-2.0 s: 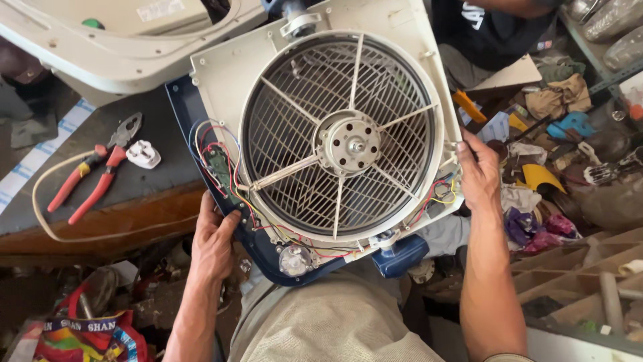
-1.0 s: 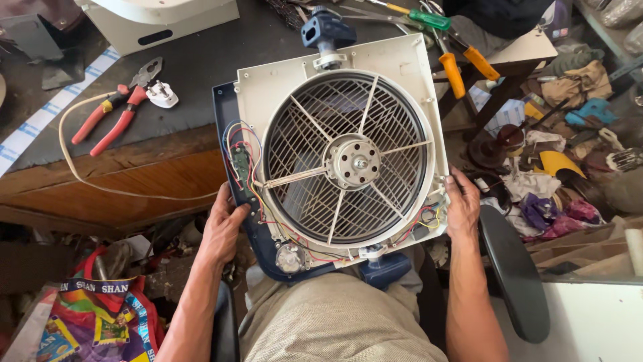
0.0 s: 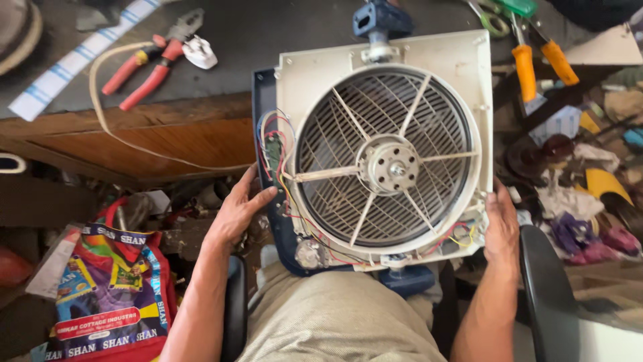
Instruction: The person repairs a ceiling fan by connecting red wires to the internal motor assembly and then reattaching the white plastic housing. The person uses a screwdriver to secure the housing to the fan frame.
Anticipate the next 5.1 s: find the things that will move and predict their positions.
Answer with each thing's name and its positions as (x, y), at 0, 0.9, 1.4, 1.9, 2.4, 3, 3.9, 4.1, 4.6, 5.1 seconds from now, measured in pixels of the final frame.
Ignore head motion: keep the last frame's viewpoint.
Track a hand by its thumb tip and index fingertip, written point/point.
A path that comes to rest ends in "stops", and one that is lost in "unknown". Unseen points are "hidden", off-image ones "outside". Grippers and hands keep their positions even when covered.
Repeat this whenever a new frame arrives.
white plastic housing cover: hidden outside outside (213, 31) (368, 129) (394, 168) (393, 177) (392, 178) (388, 179) (384, 180)
left hand: (273, 187)/(263, 157) outside outside (138, 132)/(74, 73) (255, 280)/(229, 218) (300, 286)/(270, 231) (306, 284)/(275, 230) (307, 284)/(275, 230) (307, 283)/(270, 231) (300, 283)/(255, 228)
right hand: (492, 194)/(488, 174) (500, 189)/(504, 160) (509, 187)/(516, 160) (569, 139)/(555, 103) (532, 169)/(531, 143) (530, 209)/(530, 189) (523, 214)/(522, 194) (519, 212)/(519, 194) (510, 211)/(510, 194) (508, 214)/(509, 197)

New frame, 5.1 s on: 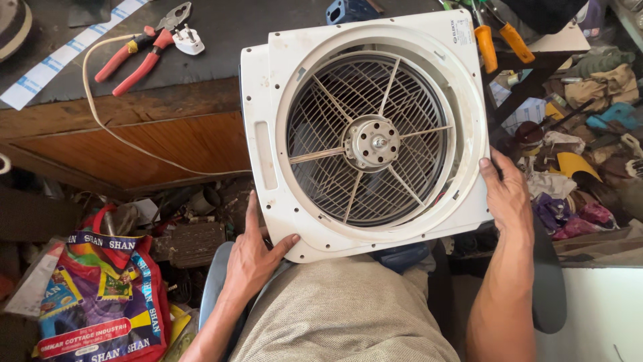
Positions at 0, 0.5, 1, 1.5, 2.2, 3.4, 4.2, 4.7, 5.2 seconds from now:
fan body with motor and grille: (368, 141) (365, 139) (365, 140) (363, 138) (365, 138) (347, 93) (341, 105) stops
white plastic housing cover: (368, 135) (364, 133) (360, 133) (359, 132) (362, 132) (349, 104) (342, 104) (335, 102) (334, 100)
left hand: (296, 236)/(250, 189) (291, 227)/(241, 187) (297, 206)/(249, 176) (297, 205)/(251, 167) (287, 197)/(265, 180) (256, 163)/(242, 134) (255, 170)/(224, 136) (263, 172)/(226, 135) (263, 175)/(227, 134)
right hand: (482, 159)/(482, 146) (468, 164)/(476, 148) (465, 165)/(475, 148) (466, 167)/(473, 151) (468, 155)/(467, 147) (461, 107)/(455, 98) (447, 99)/(450, 87) (444, 101)/(447, 90) (443, 102)/(446, 88)

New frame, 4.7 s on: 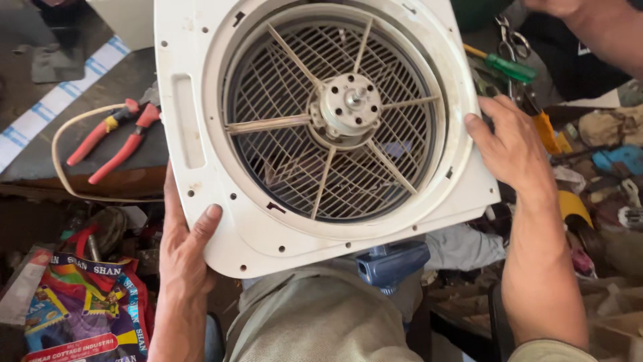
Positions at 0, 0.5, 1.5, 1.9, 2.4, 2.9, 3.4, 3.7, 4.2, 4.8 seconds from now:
white plastic housing cover: (327, 113) (325, 110) (325, 111) (331, 111) (330, 98) (335, 122) (331, 125) (328, 125) (323, 117) (325, 127)
left hand: (222, 206)/(179, 152) (221, 210)/(179, 151) (224, 219)/(166, 153) (217, 223)/(163, 152) (155, 217)/(156, 162) (172, 220)/(176, 159) (207, 217)/(175, 161) (212, 219)/(177, 159) (218, 206)/(157, 156) (212, 201)/(153, 152)
right hand: (470, 116)/(473, 101) (468, 117)/(472, 99) (471, 107)/(471, 91) (477, 102)/(475, 85) (490, 97)/(491, 74) (473, 117)/(473, 102) (467, 121)/(468, 106) (465, 122)/(467, 102) (456, 110)/(469, 86) (369, 32)/outside

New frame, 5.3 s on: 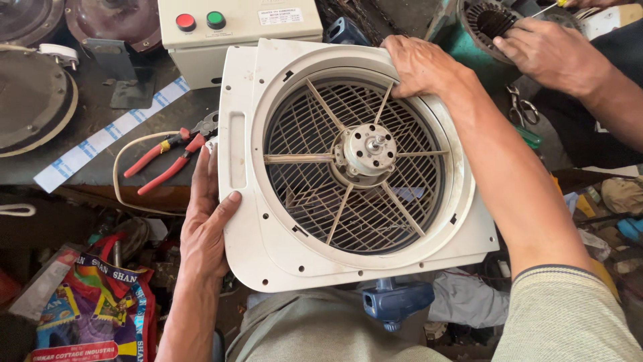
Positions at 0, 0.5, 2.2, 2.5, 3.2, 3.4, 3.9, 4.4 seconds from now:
fan body with motor and grille: (358, 163) (360, 165) (348, 147) (320, 155) (304, 176) (299, 181) stops
white plastic housing cover: (354, 161) (354, 161) (346, 137) (318, 146) (304, 171) (297, 176) stops
left hand: (240, 196)/(205, 149) (242, 200)/(204, 154) (237, 219)/(198, 173) (225, 225)/(188, 182) (197, 217)/(189, 188) (196, 218)/(188, 189) (204, 211)/(191, 185) (200, 216)/(187, 189)
right hand: (392, 92)/(386, 48) (328, 76)/(302, 32) (317, 45)/(314, 24) unknown

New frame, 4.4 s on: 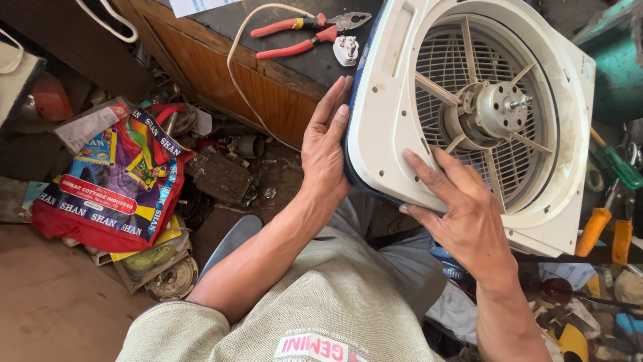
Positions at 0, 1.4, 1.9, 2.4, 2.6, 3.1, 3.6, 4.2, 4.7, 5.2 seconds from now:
fan body with motor and grille: (474, 119) (484, 120) (484, 121) (483, 121) (486, 120) (493, 125) (496, 127) (494, 123) (490, 124) (487, 123)
white plastic housing cover: (476, 113) (484, 116) (482, 117) (483, 117) (484, 113) (489, 114) (492, 115) (489, 114) stops
left hand: (346, 108)/(344, 80) (373, 144)/(347, 99) (363, 139)/(363, 107) (370, 136)/(365, 106) (364, 137)/(359, 106) (361, 136)/(357, 104) (360, 135)/(364, 114) (362, 155)/(358, 126) (355, 151)/(352, 127) (355, 149)/(354, 125)
right hand: (403, 214)/(407, 152) (399, 210)/(404, 153) (401, 208)/(414, 145) (408, 203)/(410, 145) (422, 212)/(430, 161) (499, 251)/(504, 204) (512, 228)/(501, 206) (508, 229)/(495, 206) (427, 228)/(454, 184) (437, 211)/(454, 202)

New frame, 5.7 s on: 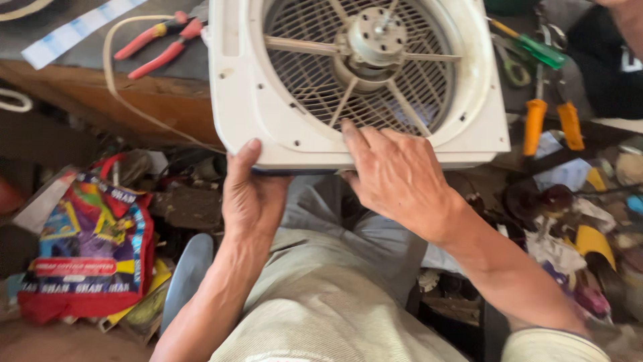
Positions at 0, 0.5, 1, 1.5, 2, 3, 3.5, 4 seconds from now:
fan body with motor and grille: (364, 58) (368, 57) (369, 55) (365, 62) (344, 74) (373, 62) (375, 57) (371, 55)
white plastic housing cover: (357, 48) (354, 48) (349, 46) (345, 51) (325, 63) (360, 48) stops
left hand: (255, 146)/(247, 117) (247, 148)/(247, 116) (237, 150)/(236, 118) (251, 158)/(249, 132) (245, 169)/(240, 143) (241, 161)/(224, 128) (251, 146)/(248, 125) (255, 146)/(218, 106)
right hand: (353, 175)/(354, 124) (481, 186)/(518, 112) (455, 180)/(494, 125) (504, 157)/(486, 128) (489, 181)/(490, 135) (490, 151)/(493, 123) (485, 150)/(491, 125) (489, 153)/(489, 129)

